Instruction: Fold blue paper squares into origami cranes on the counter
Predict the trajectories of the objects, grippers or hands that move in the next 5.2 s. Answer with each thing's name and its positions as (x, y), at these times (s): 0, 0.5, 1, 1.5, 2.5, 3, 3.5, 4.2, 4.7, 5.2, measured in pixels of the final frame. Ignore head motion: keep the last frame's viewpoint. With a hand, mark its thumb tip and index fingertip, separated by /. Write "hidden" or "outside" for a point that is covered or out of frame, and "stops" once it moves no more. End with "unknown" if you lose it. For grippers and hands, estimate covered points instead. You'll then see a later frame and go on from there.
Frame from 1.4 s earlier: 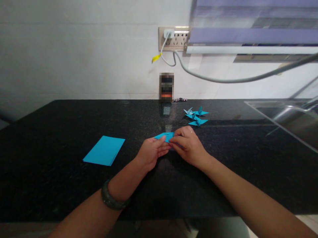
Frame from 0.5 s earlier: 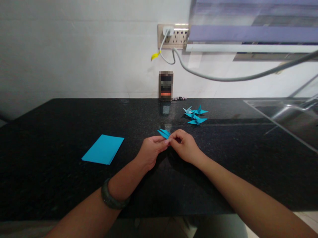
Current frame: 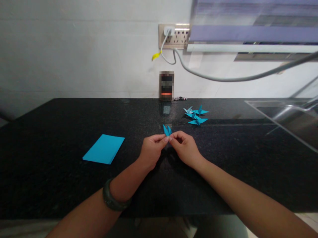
partly folded blue origami paper: (167, 132) (167, 134) (169, 137) (167, 137) (168, 139) (168, 136) (169, 134) (167, 133) (168, 134) (170, 134)
left hand: (171, 138)/(171, 137) (166, 135)/(167, 136) (168, 136)/(169, 139) (166, 136)/(166, 141) (167, 135)/(167, 142) (167, 136)/(166, 141) (168, 137)/(167, 141) (165, 135)/(166, 135) (167, 137)/(168, 135) (168, 137)/(169, 136)
right hand: (170, 138)/(169, 141) (171, 136)/(172, 139) (171, 135)/(171, 139) (170, 136)/(170, 141) (169, 136)/(173, 143) (169, 137)/(172, 145) (171, 135)/(173, 142) (172, 135)/(173, 135) (171, 136)/(173, 137) (172, 136)/(173, 139)

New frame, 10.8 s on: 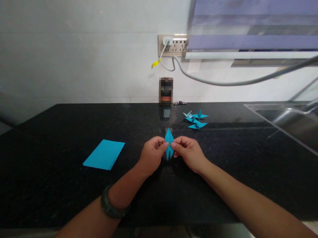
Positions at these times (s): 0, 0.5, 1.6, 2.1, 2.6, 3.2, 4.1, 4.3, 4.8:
partly folded blue origami paper: (169, 143) (172, 143) (165, 142) (166, 143) (163, 141) (162, 139) (161, 141) stops
left hand: (170, 143)/(168, 146) (175, 147)/(176, 149) (167, 139)/(169, 146) (168, 140)/(168, 149) (167, 142)/(165, 142) (166, 140)/(169, 141) (168, 140)/(167, 144) (168, 140)/(167, 145) (170, 142)/(170, 148)
right hand: (170, 144)/(172, 147) (172, 145)/(175, 147) (174, 141)/(175, 149) (171, 150)/(173, 154) (174, 150)/(169, 144) (176, 142)/(172, 141) (175, 145)/(171, 144) (175, 145)/(171, 144) (171, 145)/(172, 145)

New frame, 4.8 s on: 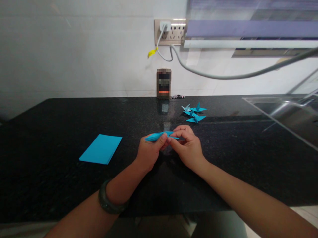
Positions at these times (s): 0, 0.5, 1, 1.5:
partly folded blue origami paper: (160, 136) (160, 137) (164, 139) (165, 142)
left hand: (167, 134)/(167, 141) (166, 134)/(167, 141) (173, 141)/(171, 146) (172, 146)/(168, 147)
right hand: (169, 138)/(169, 138) (170, 139)/(171, 145) (171, 134)/(171, 140) (168, 143)/(168, 142)

